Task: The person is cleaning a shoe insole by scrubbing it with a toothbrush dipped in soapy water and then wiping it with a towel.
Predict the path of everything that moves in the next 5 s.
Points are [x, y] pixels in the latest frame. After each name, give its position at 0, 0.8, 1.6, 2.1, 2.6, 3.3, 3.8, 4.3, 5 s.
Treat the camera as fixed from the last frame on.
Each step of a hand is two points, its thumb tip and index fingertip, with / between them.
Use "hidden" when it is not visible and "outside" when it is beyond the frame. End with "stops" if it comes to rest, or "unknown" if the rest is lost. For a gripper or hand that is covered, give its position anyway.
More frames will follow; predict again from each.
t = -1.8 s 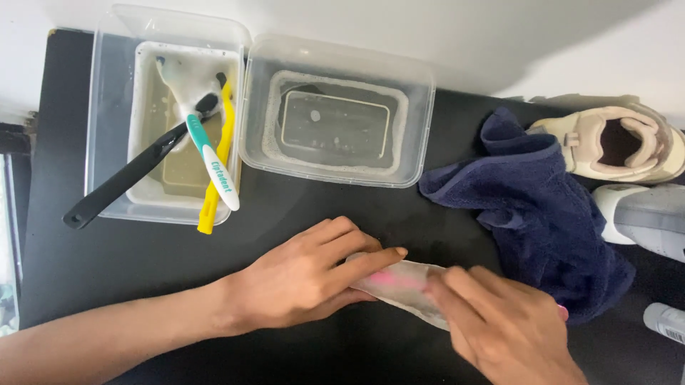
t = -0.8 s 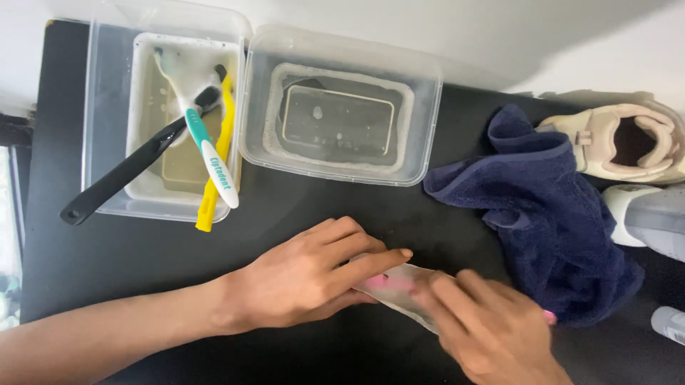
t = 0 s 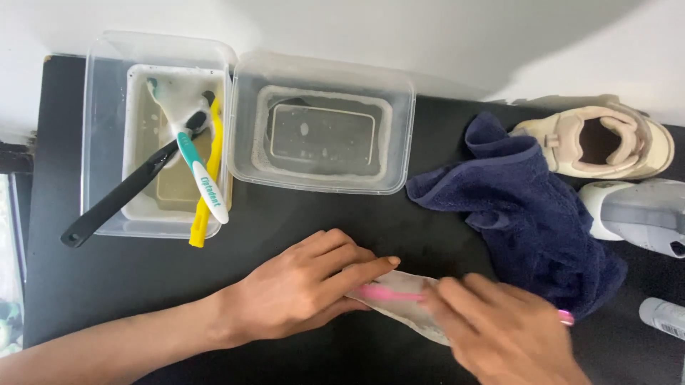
right hand: [447, 305]/[427, 285] [455, 303]/[437, 286] [442, 299]/[426, 282] [448, 298]/[428, 285] [448, 290]/[431, 282] [444, 303]/[425, 291] [453, 293]/[426, 282] [428, 309]/[407, 285] [430, 314]/[408, 293]

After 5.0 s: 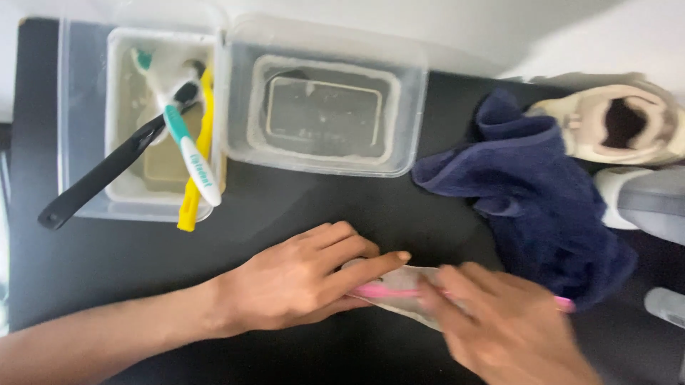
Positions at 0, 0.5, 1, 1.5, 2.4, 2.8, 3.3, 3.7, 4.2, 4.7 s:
pink toothbrush: [456, 296] [530, 266] [394, 312] [392, 314] [448, 306] [676, 349] [604, 255] [557, 278] [566, 221] [561, 234]
white shoe insole: [405, 294] [414, 312] hidden hidden [431, 326] [423, 287] [418, 287] [399, 325] [405, 273] [404, 290]
navy blue towel: [533, 197] [515, 197] [464, 228] [464, 227] [458, 216] [597, 207] [510, 210] stops
left hand: [379, 297]/[403, 253] [374, 300]/[383, 250] [355, 285]/[346, 263] [360, 287]/[347, 267] [353, 291]/[361, 256] [385, 320]/[394, 259] [388, 310]/[410, 256] [345, 327]/[358, 322] [393, 317]/[412, 249] [365, 313]/[417, 277]
right hand: [434, 302]/[413, 280] [514, 252]/[516, 248] [381, 312]/[358, 289] [380, 303]/[352, 284] [446, 302]/[421, 254] outside [591, 236]/[566, 228] [499, 260]/[526, 213] [522, 256]/[583, 186] [523, 239]/[557, 213]

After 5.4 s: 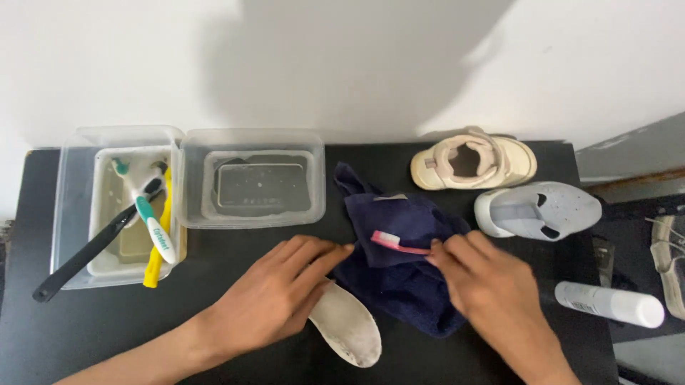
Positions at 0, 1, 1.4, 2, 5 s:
pink toothbrush: [441, 253] [467, 248] [461, 249] [472, 258] [474, 258]
navy blue towel: [407, 248] [417, 250] [417, 249] [413, 251] [395, 225]
left hand: [327, 284]/[351, 250] [389, 240]/[404, 226] [400, 247]/[402, 245] [386, 242]/[398, 240] unknown
right hand: [431, 255]/[436, 249] [440, 241]/[443, 249] [460, 246]/[444, 248] [435, 253]/[441, 255] [467, 265]/[464, 251]

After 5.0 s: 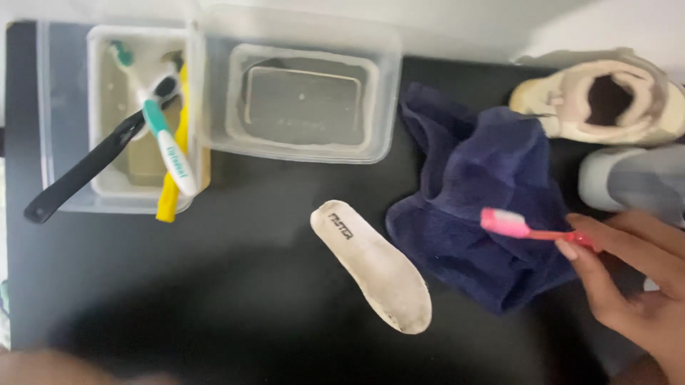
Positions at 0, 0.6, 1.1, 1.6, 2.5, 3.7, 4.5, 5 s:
pink toothbrush: [573, 237] [481, 253] [492, 248] [483, 240] [473, 265] [495, 263] [497, 262] [519, 242]
white shoe insole: [372, 266] [377, 270] [381, 276] [378, 279] [371, 281] [374, 279] stops
right hand: [560, 244]/[560, 226] [442, 254]/[451, 243] [440, 258]/[455, 240] [423, 258]/[447, 236] [413, 272]/[440, 257] [423, 269]/[456, 248] [430, 267]/[459, 246] [476, 233]/[515, 230]

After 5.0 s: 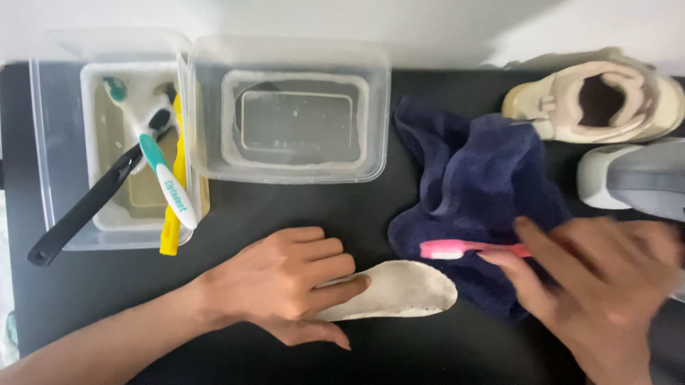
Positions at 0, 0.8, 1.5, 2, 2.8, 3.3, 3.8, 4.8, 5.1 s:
pink toothbrush: [524, 249] [584, 227] [559, 236] [542, 230] [161, 198] [185, 199] [242, 174] [361, 146] [404, 159]
white shoe insole: [383, 292] [383, 295] [397, 273] [386, 303] [370, 294] [361, 289] [375, 295] [375, 299] [377, 305]
left hand: [357, 346]/[363, 280] [362, 348]/[368, 283] [344, 248]/[388, 228] [337, 262]/[389, 251] [355, 263]/[388, 248] [350, 295]/[377, 264] [356, 316]/[378, 274] [352, 327]/[377, 284] [353, 329]/[375, 283]
right hand: [480, 242]/[519, 236] [508, 221]/[553, 226] [509, 243]/[551, 225] [532, 234]/[538, 206] [150, 198]/[196, 214] [207, 185]/[207, 201] [272, 169]/[258, 170] [375, 136]/[379, 157] [424, 154]/[418, 154]

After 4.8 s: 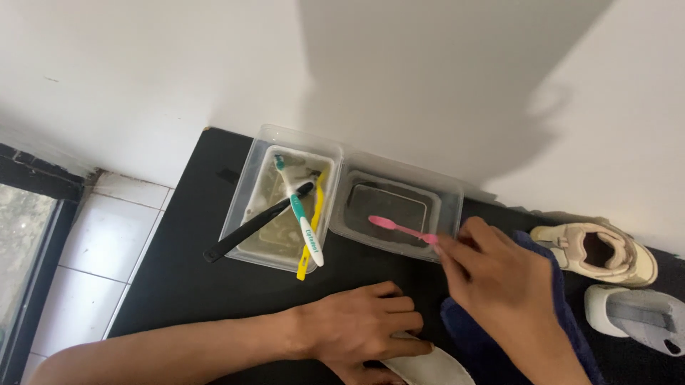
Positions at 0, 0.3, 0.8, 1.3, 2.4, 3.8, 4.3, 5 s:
pink toothbrush: [433, 240] [466, 255] [479, 266] [492, 276] [503, 362] [481, 367] [468, 384] [488, 361]
white shoe insole: [426, 361] [429, 366] [427, 344] [424, 346] [424, 372] [401, 380] [402, 377] [404, 383]
left hand: [405, 383]/[428, 350] [408, 383]/[428, 347] [412, 372]/[434, 320] [400, 351]/[384, 336] [412, 377]/[445, 323] outside/[437, 331] stops
right hand: [445, 235]/[445, 250] [480, 255]/[477, 253] [496, 271]/[484, 260] [507, 291]/[497, 271] [501, 362]/[498, 345] [461, 366]/[471, 357] [459, 374]/[461, 366] [465, 362]/[473, 347]

